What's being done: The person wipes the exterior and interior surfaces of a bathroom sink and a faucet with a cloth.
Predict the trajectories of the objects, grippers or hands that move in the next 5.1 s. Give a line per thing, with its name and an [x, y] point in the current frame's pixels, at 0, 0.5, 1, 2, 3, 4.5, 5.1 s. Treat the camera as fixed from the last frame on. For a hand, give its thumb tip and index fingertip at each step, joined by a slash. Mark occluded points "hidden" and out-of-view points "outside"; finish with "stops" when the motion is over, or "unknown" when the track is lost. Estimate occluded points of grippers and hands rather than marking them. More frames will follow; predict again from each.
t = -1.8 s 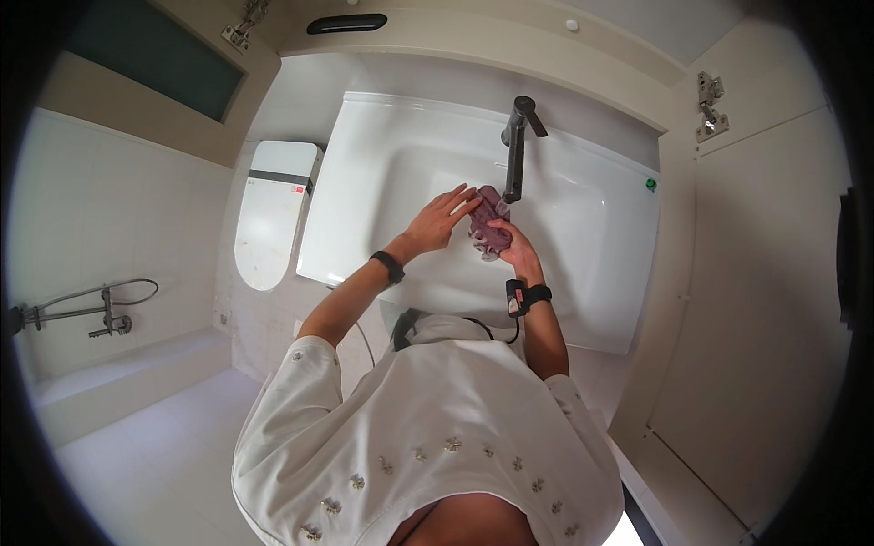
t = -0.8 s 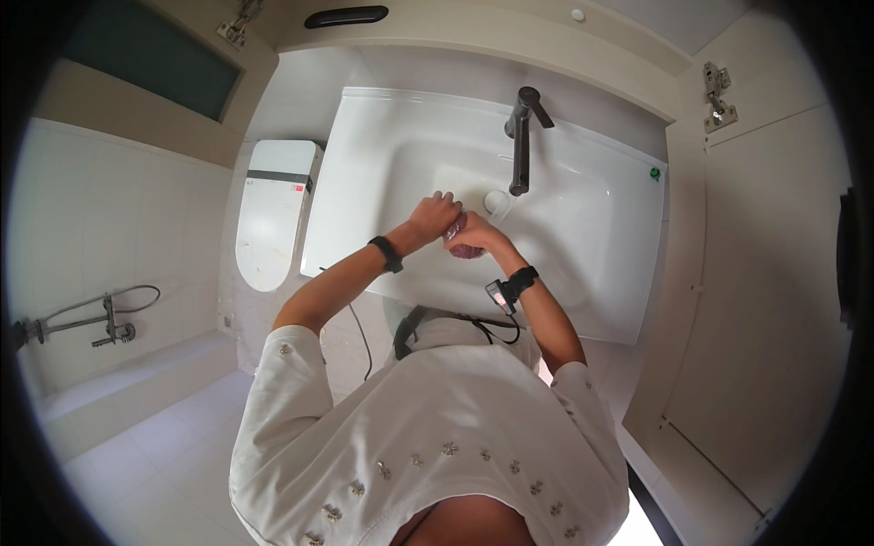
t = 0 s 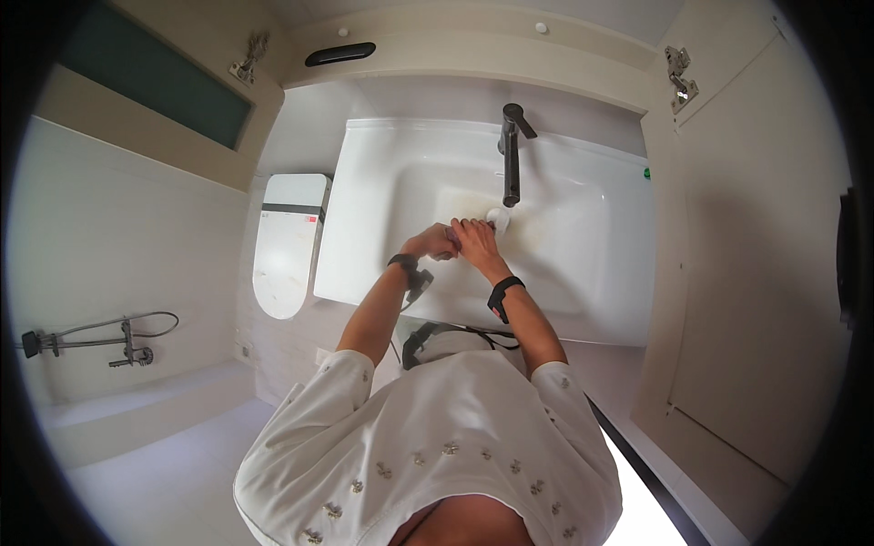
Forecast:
purple cloth: [455, 235] [449, 237] [496, 236] [504, 217] [508, 217] [502, 236] [488, 223]
left hand: [457, 252]/[452, 253] [451, 256]/[450, 253] [493, 246]/[485, 222] [514, 223]/[500, 209] [495, 210]/[493, 208] [513, 236]/[512, 192] [499, 221]/[497, 203]
right hand: [458, 237]/[457, 226] [452, 243]/[452, 229] [496, 245]/[498, 232] [516, 221]/[515, 232] [517, 204]/[507, 197] [504, 210]/[500, 206] [519, 201]/[509, 206]

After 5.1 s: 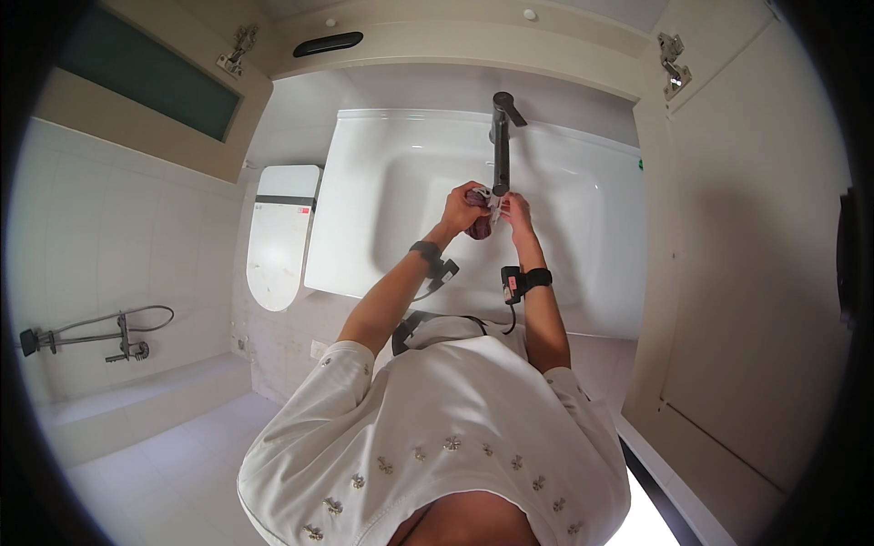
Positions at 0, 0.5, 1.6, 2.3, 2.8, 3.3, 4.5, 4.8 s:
purple cloth: [479, 213] [478, 203] [484, 230] [461, 219] [475, 234] [467, 235] [457, 247] [451, 241]
left hand: [490, 210]/[488, 193] [479, 192]/[474, 184] [446, 229]/[473, 207] [475, 255]/[502, 221] [467, 255]/[490, 217] [445, 231]/[471, 218] [440, 248]/[443, 241] [436, 252]/[436, 250]
right hand: [511, 191]/[501, 196] [504, 195]/[472, 231] [487, 237]/[483, 240] [473, 237]/[467, 235] [475, 247]/[467, 238] [469, 243]/[461, 249] [450, 265]/[458, 252] [453, 258]/[459, 245]

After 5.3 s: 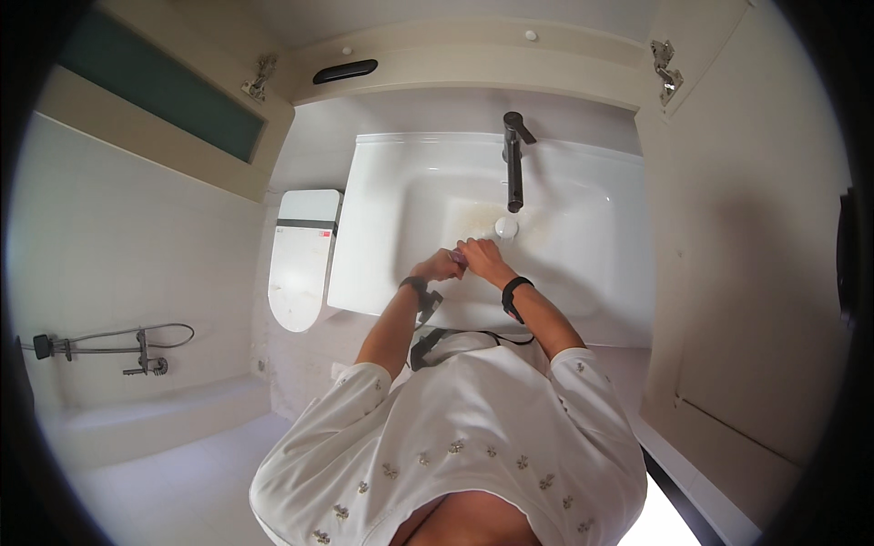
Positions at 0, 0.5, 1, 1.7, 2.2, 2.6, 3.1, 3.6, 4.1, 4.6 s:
purple cloth: [459, 257] [451, 260] [509, 248] [510, 231] stops
left hand: [461, 275]/[459, 273] [456, 280]/[451, 275] [498, 250]/[497, 241] [507, 237]/[506, 213] [506, 236]/[505, 214] [509, 231]/[507, 212] [506, 232]/[504, 212] [503, 234]/[503, 213] [502, 232]/[502, 212] [513, 238]/[506, 204]
right hand: [468, 258]/[464, 250] [462, 264]/[457, 253] [508, 266]/[511, 246] [499, 244]/[513, 227] [492, 236]/[509, 217] [495, 237]/[510, 219] [492, 237]/[506, 219] [493, 238]/[506, 223] [491, 236]/[505, 221] [492, 231]/[502, 216]

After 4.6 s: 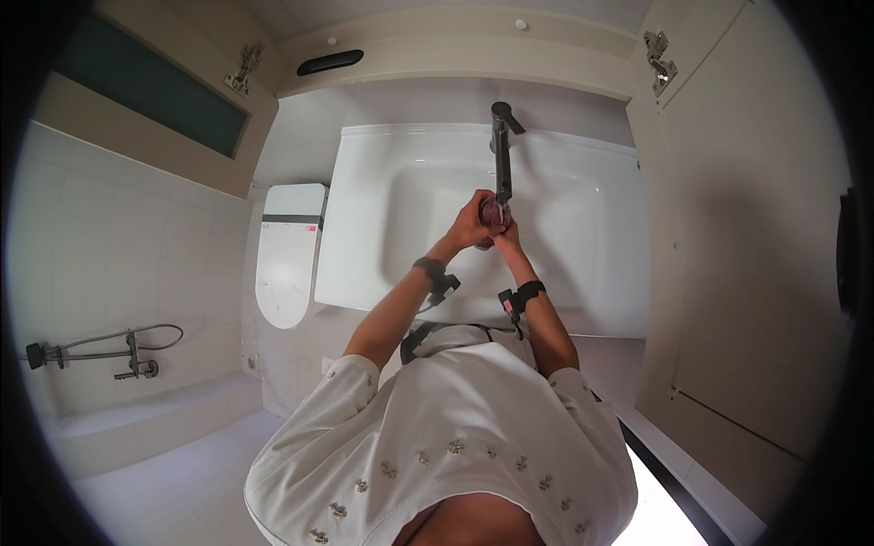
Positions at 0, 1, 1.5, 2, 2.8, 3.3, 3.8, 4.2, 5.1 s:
purple cloth: [493, 217] [496, 215] [497, 212] [499, 211] [500, 210] [498, 210] [492, 242] [477, 256] [450, 256]
left hand: [500, 229]/[493, 194] [504, 224]/[497, 200] [503, 221]/[497, 195] [505, 219]/[500, 193] [504, 218]/[502, 191] [503, 219]/[500, 194] [474, 253]/[479, 217] [446, 253]/[475, 243] [436, 245]/[435, 236]
right hand: [479, 222]/[489, 207] [484, 217]/[493, 209] [484, 215]/[489, 205] [483, 214]/[492, 203] [484, 214]/[494, 202] [486, 219]/[493, 205] [489, 254]/[484, 244] [471, 263]/[475, 265] [437, 267]/[446, 260]

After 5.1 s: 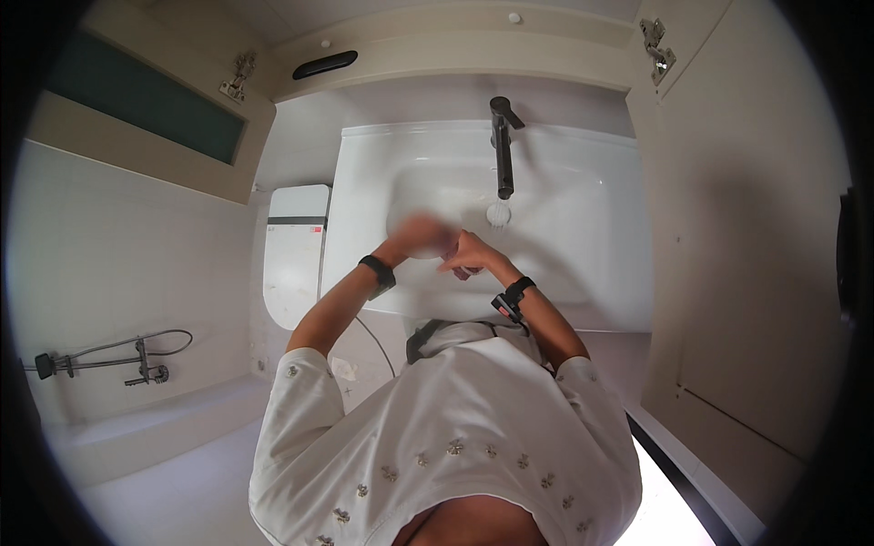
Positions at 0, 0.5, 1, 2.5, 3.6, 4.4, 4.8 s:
purple cloth: [455, 254] [447, 242] [451, 242] [444, 252] [460, 241] [501, 208] [504, 204]
left hand: [440, 244]/[439, 235] [441, 252]/[437, 252] [448, 257]/[448, 253] [419, 244]/[436, 227] [450, 263]/[449, 251] [509, 220]/[502, 193] [511, 215]/[503, 184]
right hand: [442, 266]/[451, 258] [447, 246]/[447, 237] [455, 242]/[450, 231] [446, 270]/[448, 265] [473, 250]/[469, 237] [483, 216]/[497, 200] [484, 211]/[497, 192]

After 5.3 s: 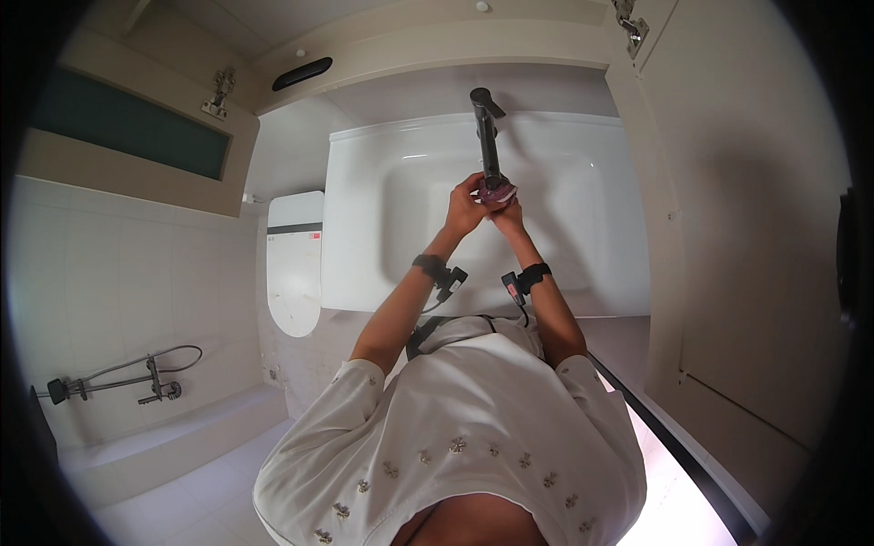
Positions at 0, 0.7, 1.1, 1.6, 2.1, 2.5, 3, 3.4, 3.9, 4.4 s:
right hand: [476, 204]/[489, 180] [479, 199]/[487, 182] [477, 204]/[488, 183] [474, 203]/[485, 180] [496, 183]/[490, 174] [496, 183]/[489, 176] [481, 196]/[483, 180] [474, 206]/[482, 184] [479, 203]/[485, 186] [485, 203]/[487, 189]

